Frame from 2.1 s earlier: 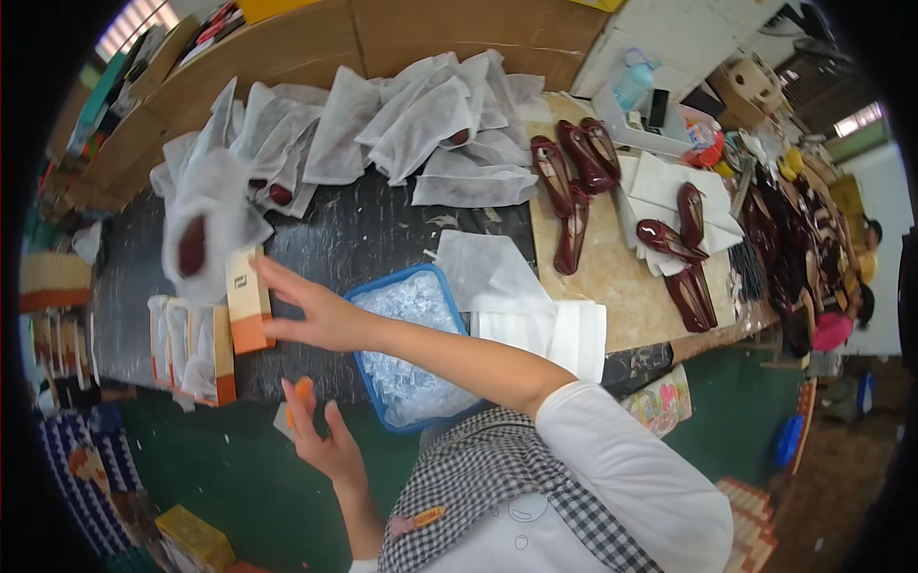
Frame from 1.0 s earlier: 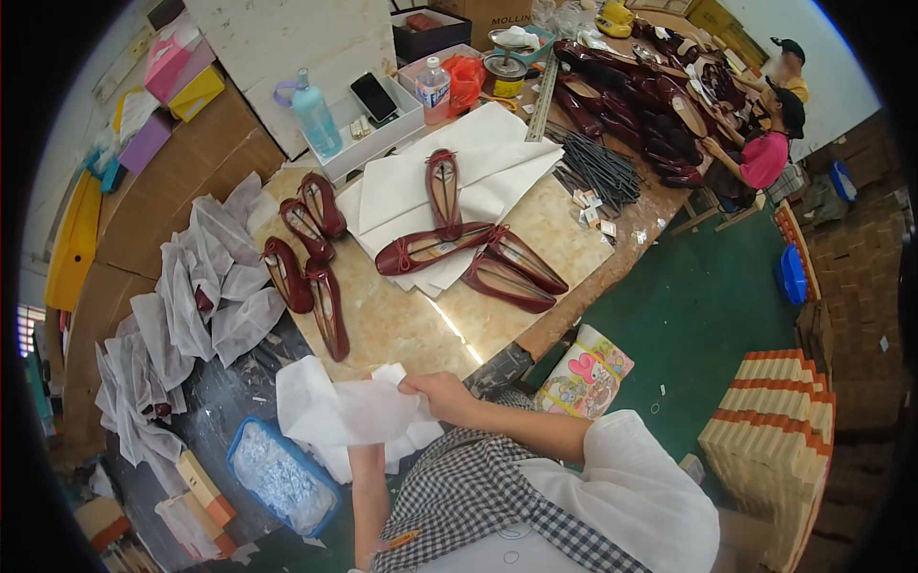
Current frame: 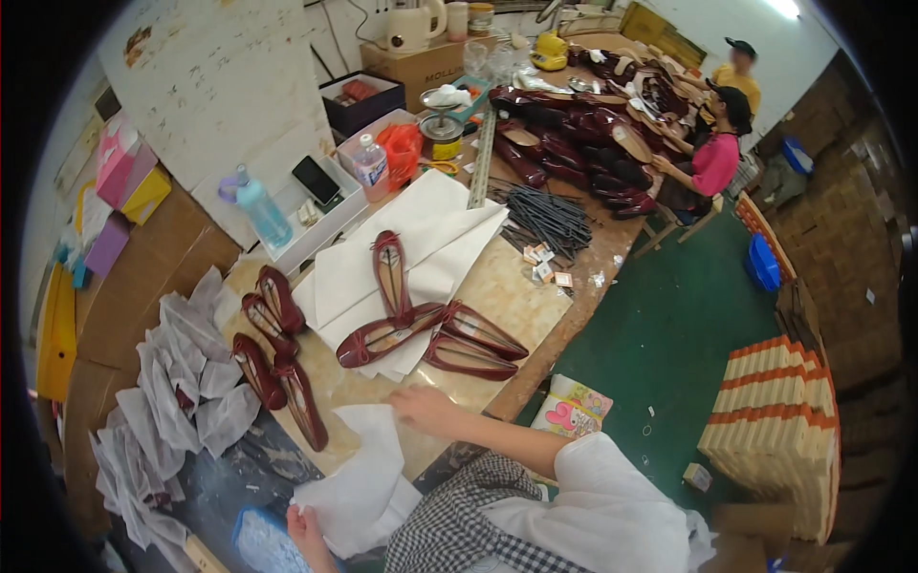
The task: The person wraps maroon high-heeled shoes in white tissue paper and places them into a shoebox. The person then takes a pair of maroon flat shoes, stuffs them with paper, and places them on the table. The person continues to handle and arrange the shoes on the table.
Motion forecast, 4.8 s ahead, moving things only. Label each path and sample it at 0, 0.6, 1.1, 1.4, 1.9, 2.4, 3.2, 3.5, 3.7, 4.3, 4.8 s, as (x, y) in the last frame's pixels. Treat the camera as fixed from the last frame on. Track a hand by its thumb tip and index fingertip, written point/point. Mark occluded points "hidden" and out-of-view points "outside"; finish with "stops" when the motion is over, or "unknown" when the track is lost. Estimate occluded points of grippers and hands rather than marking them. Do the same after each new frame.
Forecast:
maroon flat shoe: (390, 276) (390, 276) (385, 275) (396, 270) (366, 385) (337, 511) hidden hidden hidden hidden hidden
maroon flat shoe: (468, 360) (468, 360) (468, 360) (468, 360) (468, 360) (468, 360) (468, 360) (468, 360) (468, 360) (422, 430) (400, 449)
white fabric shoe bag: (351, 480) (349, 503) (336, 481) (327, 491) (285, 517) (300, 563) hidden hidden hidden hidden hidden
left hand: (308, 510)/(309, 512) (283, 495)/(295, 492) (329, 483)/(332, 477) (324, 492)/(323, 483) (297, 496)/(296, 493) (282, 526)/(282, 521) (372, 512)/(356, 510) (382, 492)/(370, 495) (372, 494)/(367, 498) (337, 507)/(356, 517) (325, 513)/(343, 520)
right hand: (394, 417)/(389, 409) (377, 484)/(387, 485) (378, 332)/(389, 289) (397, 312)/(396, 274) (455, 408)/(421, 412) (405, 507)/(374, 501) (327, 462)/(319, 454) (478, 386)/(472, 379) (497, 377)/(493, 362) (471, 433)/(462, 413) (376, 491)/(380, 487)

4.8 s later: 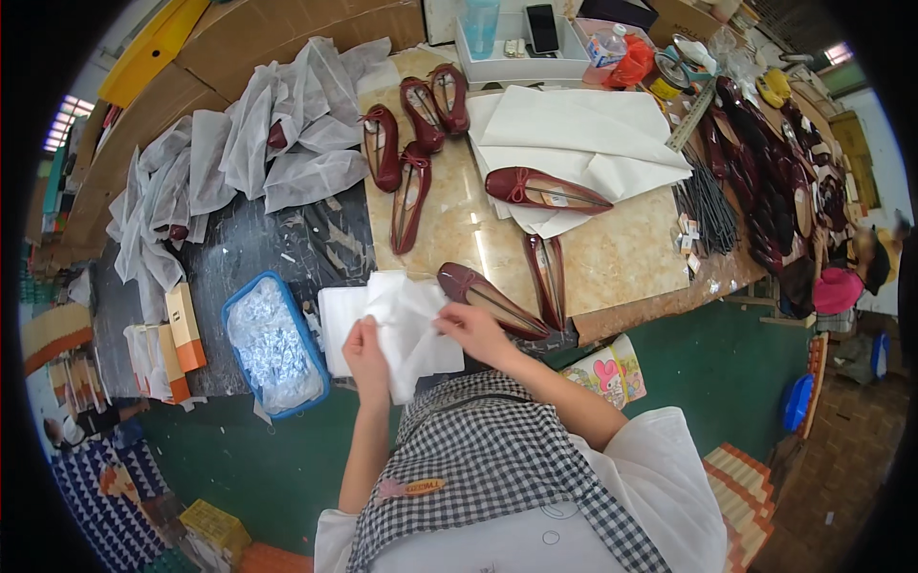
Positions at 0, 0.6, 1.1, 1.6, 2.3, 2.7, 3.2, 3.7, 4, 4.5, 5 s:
maroon flat shoe: (492, 301) (488, 298) (436, 339) (324, 424) (129, 348) hidden hidden hidden hidden hidden hidden
white fabric shoe bag: (404, 327) (381, 314) (370, 335) (286, 386) (152, 309) (140, 234) (140, 234) hidden hidden hidden hidden
white fabric shoe bag: hidden hidden hidden hidden (209, 472) (165, 432) (122, 287) (171, 289) (168, 275) (157, 289) (163, 339)
maroon shoe in white bag: hidden hidden hidden hidden hidden hidden hidden (207, 199) (206, 202) (218, 264) (167, 286)
left hand: (371, 318)/(384, 336) (369, 305)/(363, 302) (362, 308)/(358, 306) (303, 412)/(300, 410) (197, 486)/(207, 492) (152, 446)/(161, 452) (126, 303)/(126, 305) (181, 245)/(185, 237) (168, 243)/(167, 244) (158, 280)/(162, 282) (155, 313)/(163, 308)
right hand: (439, 327)/(442, 326) (559, 317)/(515, 329) (523, 354)/(484, 353) (378, 428)/(339, 400) (138, 359)/(144, 348) (124, 310)/(121, 300) (190, 188)/(209, 178) (141, 231)/(150, 211) (192, 213)/(203, 192) (207, 255)/(207, 250) (151, 308)/(150, 309)

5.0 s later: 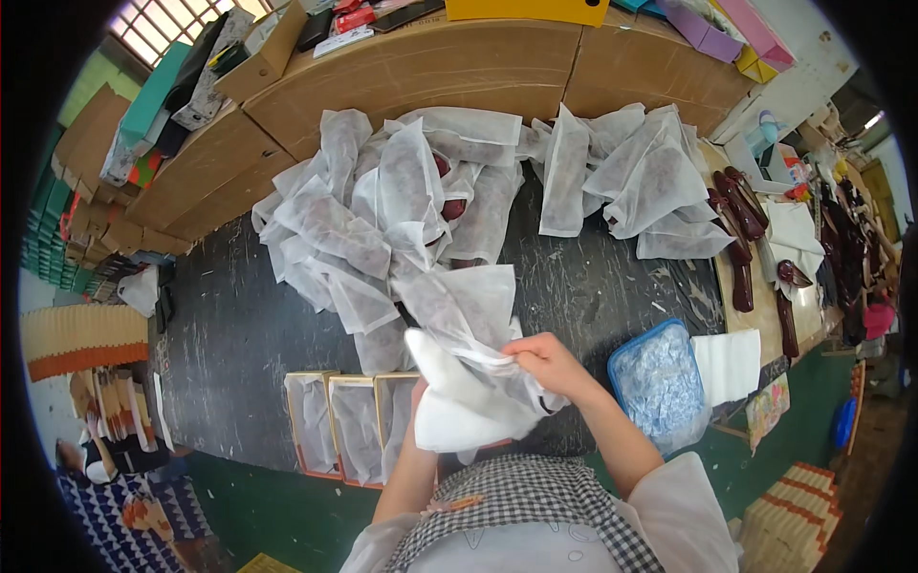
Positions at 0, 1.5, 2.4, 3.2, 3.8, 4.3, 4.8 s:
white fabric shoe bag: (459, 404) (468, 397) (431, 375) (445, 417) (454, 351) (463, 320) (461, 312)
maroon shoe in white bag: (466, 322) (489, 300) (505, 360) (422, 291) (330, 178) hidden hidden
left hand: (434, 362)/(455, 354) (466, 364)/(477, 368) (401, 325)/(410, 330) (429, 390)/(428, 390) (520, 339)/(516, 332) (439, 244)/(437, 237) (427, 250)/(419, 250)
right hand: (522, 357)/(502, 357) (514, 400)/(513, 375) (577, 382)/(533, 385) (454, 331)/(445, 332) (492, 222)/(491, 223) (426, 207)/(429, 179) (483, 225)/(480, 217)

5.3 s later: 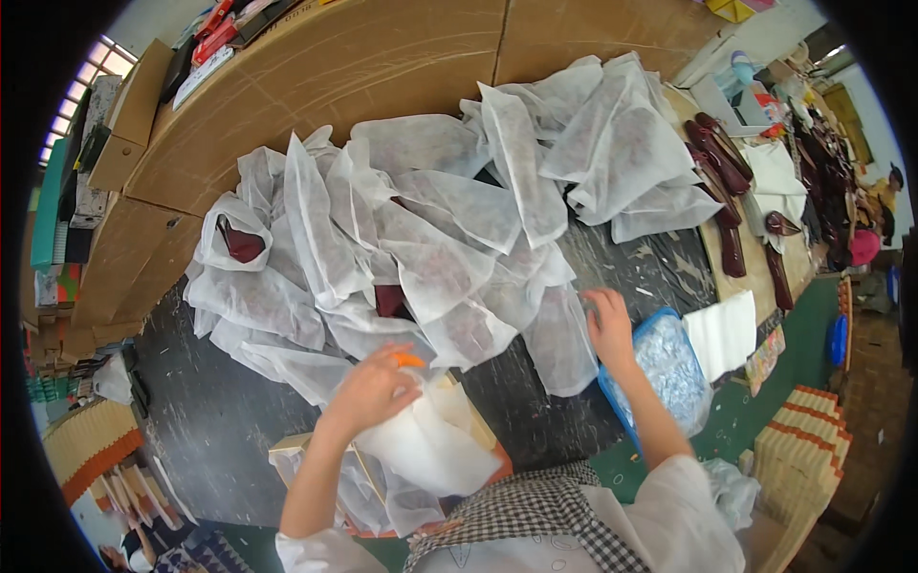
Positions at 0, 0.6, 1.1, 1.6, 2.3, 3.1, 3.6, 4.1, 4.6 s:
white fabric shoe bag: (427, 444) (451, 451) (441, 458) (457, 508) (425, 530) (465, 529) (384, 449) (424, 435) (425, 431)
maroon shoe in white bag: (559, 338) (548, 318) (510, 384) (533, 462) (553, 464) (411, 394) (285, 216) stops
maroon shoe in white bag: hidden hidden hidden (530, 334) (530, 334) (530, 334) (531, 275) (542, 346) (516, 372)
left hand: (415, 391)/(409, 388) (467, 462)/(460, 458) (507, 478)/(501, 472) (453, 481)/(454, 468) (407, 499)/(417, 485) (439, 522)/(436, 514) (400, 481)/(395, 476) (460, 475)/(452, 467) (433, 446)/(435, 436)
right hand: (589, 319)/(579, 305) (537, 369)/(558, 332) (531, 477)/(529, 430) (601, 452)/(548, 456) (638, 469)/(581, 479) (443, 474)/(418, 424) (509, 299)/(498, 288) (564, 369)/(562, 358) (520, 420)/(517, 391)

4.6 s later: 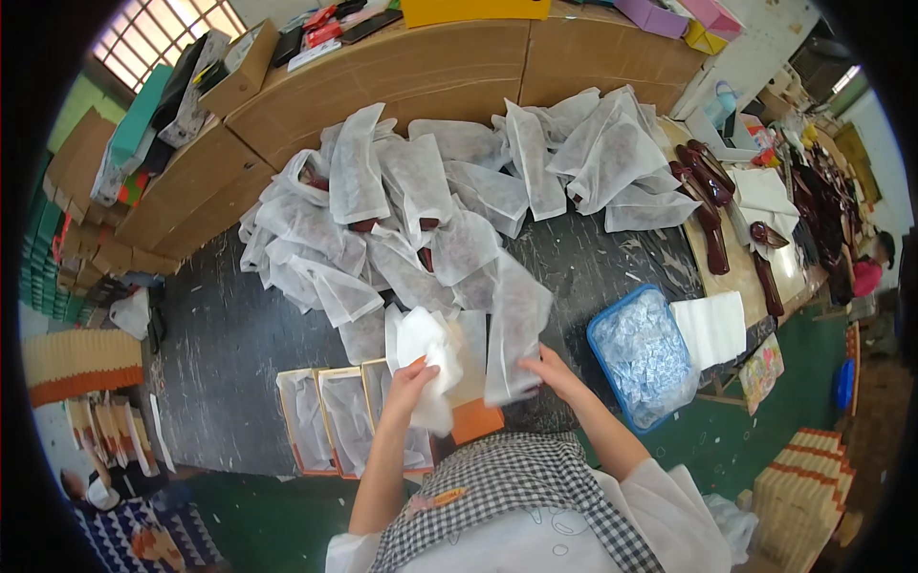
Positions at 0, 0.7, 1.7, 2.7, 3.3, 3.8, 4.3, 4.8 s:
white fabric shoe bag: (427, 361) (432, 397) (466, 430) (495, 449) (294, 442) (403, 430) (650, 419) (708, 384)
white fabric shoe bag: hidden hidden (408, 363) hidden (416, 358) (496, 389) (700, 464) (750, 390)
maroon shoe in white bag: (514, 327) (456, 329) (483, 308) (443, 353) (321, 241) (321, 241) (321, 241) hidden
left hand: (433, 373)/(435, 370) (417, 358)/(445, 338) (490, 404)/(482, 403) (522, 437)/(519, 428) (253, 467)/(260, 458) (388, 383)/(393, 386) (665, 413)/(663, 409) (728, 378)/(718, 374)
right hand: (514, 366)/(514, 347) (545, 391)/(554, 356) (526, 363)/(499, 355) (524, 366)/(501, 362) (455, 373)/(480, 342) (557, 401)/(547, 390) (735, 488)/(737, 470) (790, 400)/(791, 391)

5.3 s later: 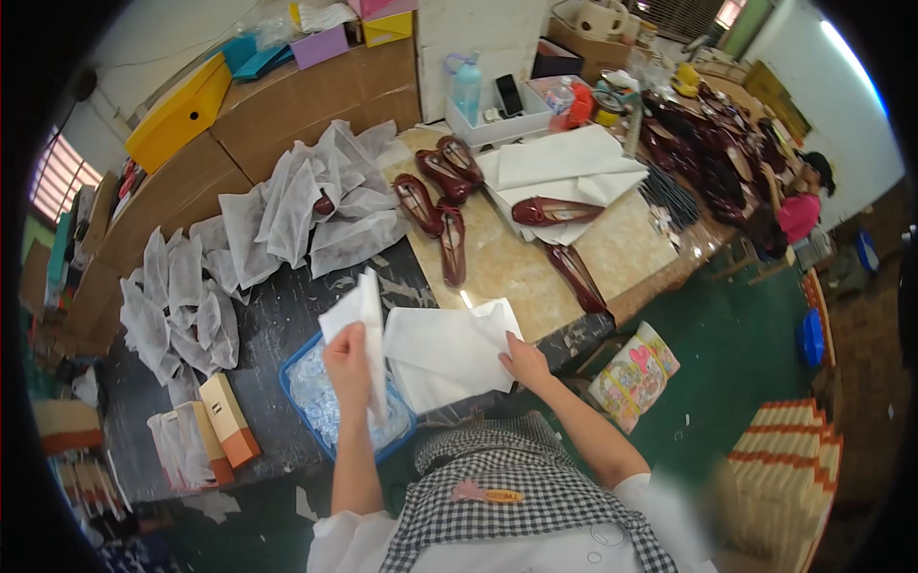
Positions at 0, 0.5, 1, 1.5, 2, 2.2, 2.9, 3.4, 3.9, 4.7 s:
maroon flat shoe: (556, 212) (556, 212) (544, 235) hidden hidden hidden hidden hidden hidden hidden
maroon flat shoe: (416, 203) (416, 203) (416, 203) (416, 203) (418, 202) (469, 242) hidden hidden hidden hidden
maroon flat shoe: (452, 245) (452, 245) (452, 245) (452, 245) (452, 245) (452, 245) (452, 245) (473, 287) hidden hidden
maroon flat shoe: (443, 175) (443, 175) (443, 175) (443, 175) (443, 175) (443, 175) (443, 175) (443, 175) (443, 175) (465, 266)
white fabric shoe bag: (361, 337) (472, 312) (468, 304) (426, 221) (383, 137) stops
white fabric shoe bag: (448, 351) (322, 299) stops
white fabric shoe bag: hidden hidden hidden (434, 308) (409, 304) (397, 312) (312, 155) (312, 155) hidden hidden
white fabric shoe bag: hidden hidden hidden hidden hidden hidden (423, 323) (395, 330) (306, 153) (306, 153)
left hand: (359, 326)/(368, 328) (435, 317)/(439, 322) (446, 278)/(443, 285) (393, 301)/(399, 304) (407, 295)/(404, 297) (387, 290)/(387, 297) (390, 304)/(397, 309) (402, 286)/(401, 291) (385, 286)/(397, 292) (447, 275)/(444, 274)
right hand: (502, 355)/(509, 332) (521, 304)/(514, 299) (592, 241)/(572, 225) (406, 292)/(393, 293) (432, 219)/(435, 203) (525, 241)/(499, 227) (458, 277)/(456, 267) (528, 293)/(503, 280) (416, 284)/(416, 285) (494, 273)/(469, 259)

